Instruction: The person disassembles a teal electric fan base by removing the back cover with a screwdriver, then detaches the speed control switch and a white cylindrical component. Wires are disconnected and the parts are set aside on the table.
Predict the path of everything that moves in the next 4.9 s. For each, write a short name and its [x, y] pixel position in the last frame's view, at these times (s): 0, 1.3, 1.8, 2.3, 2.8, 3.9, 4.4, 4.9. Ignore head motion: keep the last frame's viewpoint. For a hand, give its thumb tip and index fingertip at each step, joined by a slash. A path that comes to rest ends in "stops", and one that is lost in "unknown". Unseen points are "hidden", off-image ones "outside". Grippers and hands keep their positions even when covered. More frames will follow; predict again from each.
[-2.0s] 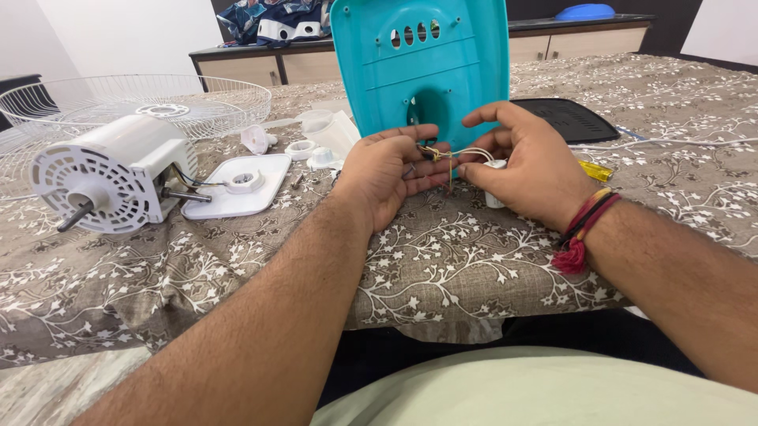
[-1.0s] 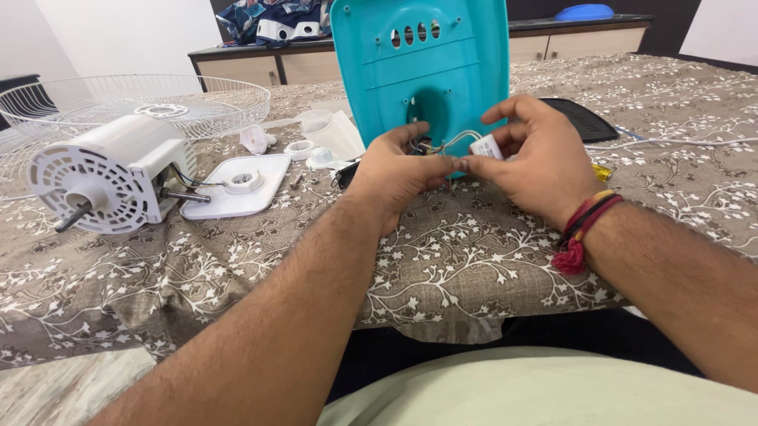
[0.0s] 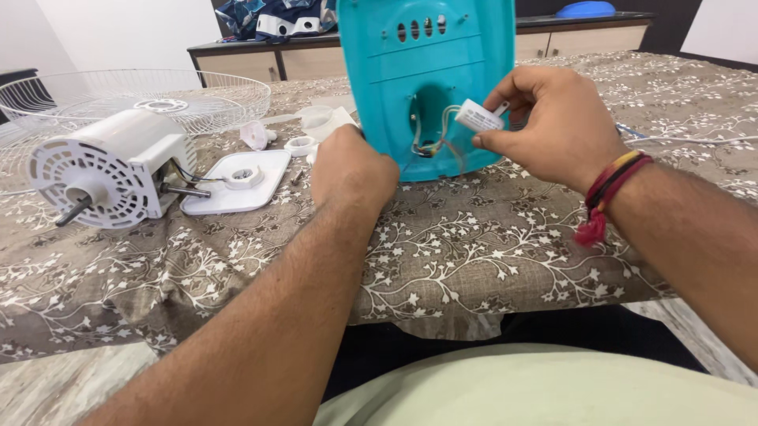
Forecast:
teal fan base: [429, 73] [464, 71] [436, 77] stops
white cable with colored wires: [422, 144] [438, 145] [491, 164] [501, 161] [507, 183] [509, 187] [532, 183] [523, 57]
white cylindrical capacitor: [478, 118] hidden [581, 199] [584, 190] [582, 197] [582, 197] [596, 173] [611, 146]
left hand: [379, 160]/[361, 144] [406, 130]/[384, 133] [392, 136]/[360, 130] [443, 128]/[440, 93] [466, 184]/[470, 135] [480, 181]/[496, 173] [464, 191]/[468, 182] [449, 125]/[445, 151]
right hand: [484, 144]/[498, 116] [466, 177]/[460, 161] [570, 187]/[566, 185] [558, 174]/[553, 174] [481, 171]/[479, 148] [537, 167]/[510, 150] [598, 173]/[584, 147] [609, 44]/[599, 34]

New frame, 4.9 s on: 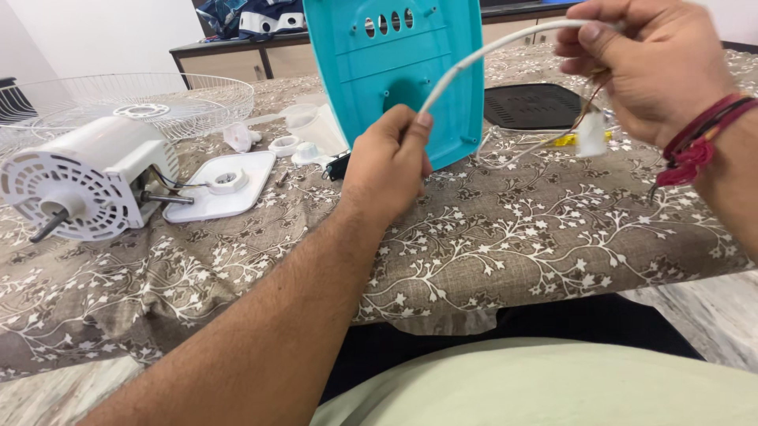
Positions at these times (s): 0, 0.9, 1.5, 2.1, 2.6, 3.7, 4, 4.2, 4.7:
teal fan base: [398, 69] [398, 69] [398, 69] [418, 73] [465, 74] [460, 78] [475, 76] [471, 68] [470, 60]
white cable with colored wires: [491, 47] [495, 111] [467, 156] [578, 144] [587, 130] stops
white cylindrical capacitor: [591, 134] [541, 156] hidden hidden [667, 137] stops
left hand: [428, 120]/[426, 146] [445, 154]/[447, 142] [440, 145]/[434, 140] [376, 146]/[340, 93] [422, 165]/[437, 74] [309, 77]/[271, 54] [321, 95]/[312, 80] [318, 100]/[315, 96] [323, 102]/[302, 85]
right hand: [584, 30]/[574, 21] [600, 110]/[569, 80] [475, 166]/[468, 161] [613, 118]/[585, 119] [443, 156]/[457, 112] outside/[525, 6] outside [518, 7]/[511, 13] [495, 78]/[515, 43]

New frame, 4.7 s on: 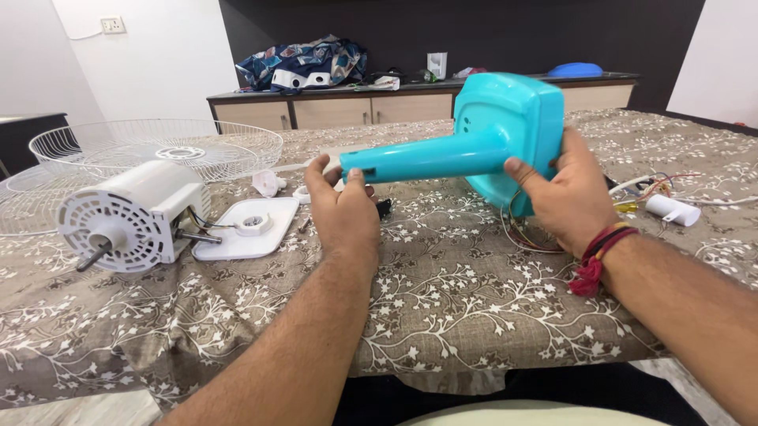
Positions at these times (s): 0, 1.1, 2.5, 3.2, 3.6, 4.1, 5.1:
teal fan base: [488, 149] [490, 129] [470, 144] [486, 153] [462, 151] [494, 148] [457, 151]
white cable with colored wires: [625, 185] [625, 185] [625, 185] [625, 185] [625, 185] [625, 185] [567, 237]
left hand: [354, 170]/[336, 153] [393, 222]/[378, 181] [369, 237]/[364, 213] [407, 202]/[383, 180] [472, 166]/[428, 129] [438, 166]/[431, 132] [536, 219]/[525, 182]
right hand: [509, 158]/[527, 128] [546, 70]/[552, 59] [504, 149]/[503, 126] [487, 174]/[493, 165] [453, 200]/[448, 184] [448, 208]/[431, 181] [537, 206]/[528, 203]

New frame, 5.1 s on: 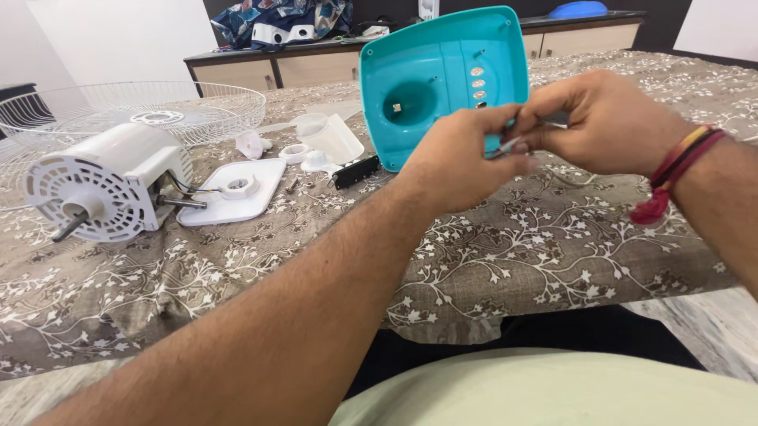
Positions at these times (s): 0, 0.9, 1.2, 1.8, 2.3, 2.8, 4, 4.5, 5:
white cable with colored wires: [557, 175] [584, 140] [591, 136] [595, 139] [588, 133] [502, 181] [497, 190] [465, 185] [477, 179]
left hand: [524, 156]/[515, 117] [446, 184]/[440, 198] [438, 185]/[440, 169] [469, 148]/[455, 166] [451, 142]/[450, 162] [458, 171]/[443, 176] [454, 161]/[457, 169] [437, 147]/[447, 165] [443, 134]/[453, 139]
right hand: [527, 143]/[517, 141] [465, 179]/[453, 173] [477, 148]/[471, 148] [467, 149]/[483, 145] [465, 145]/[454, 110] [460, 148]/[451, 147] [460, 141]/[464, 148] [452, 152]/[433, 132] [460, 122]/[456, 115]

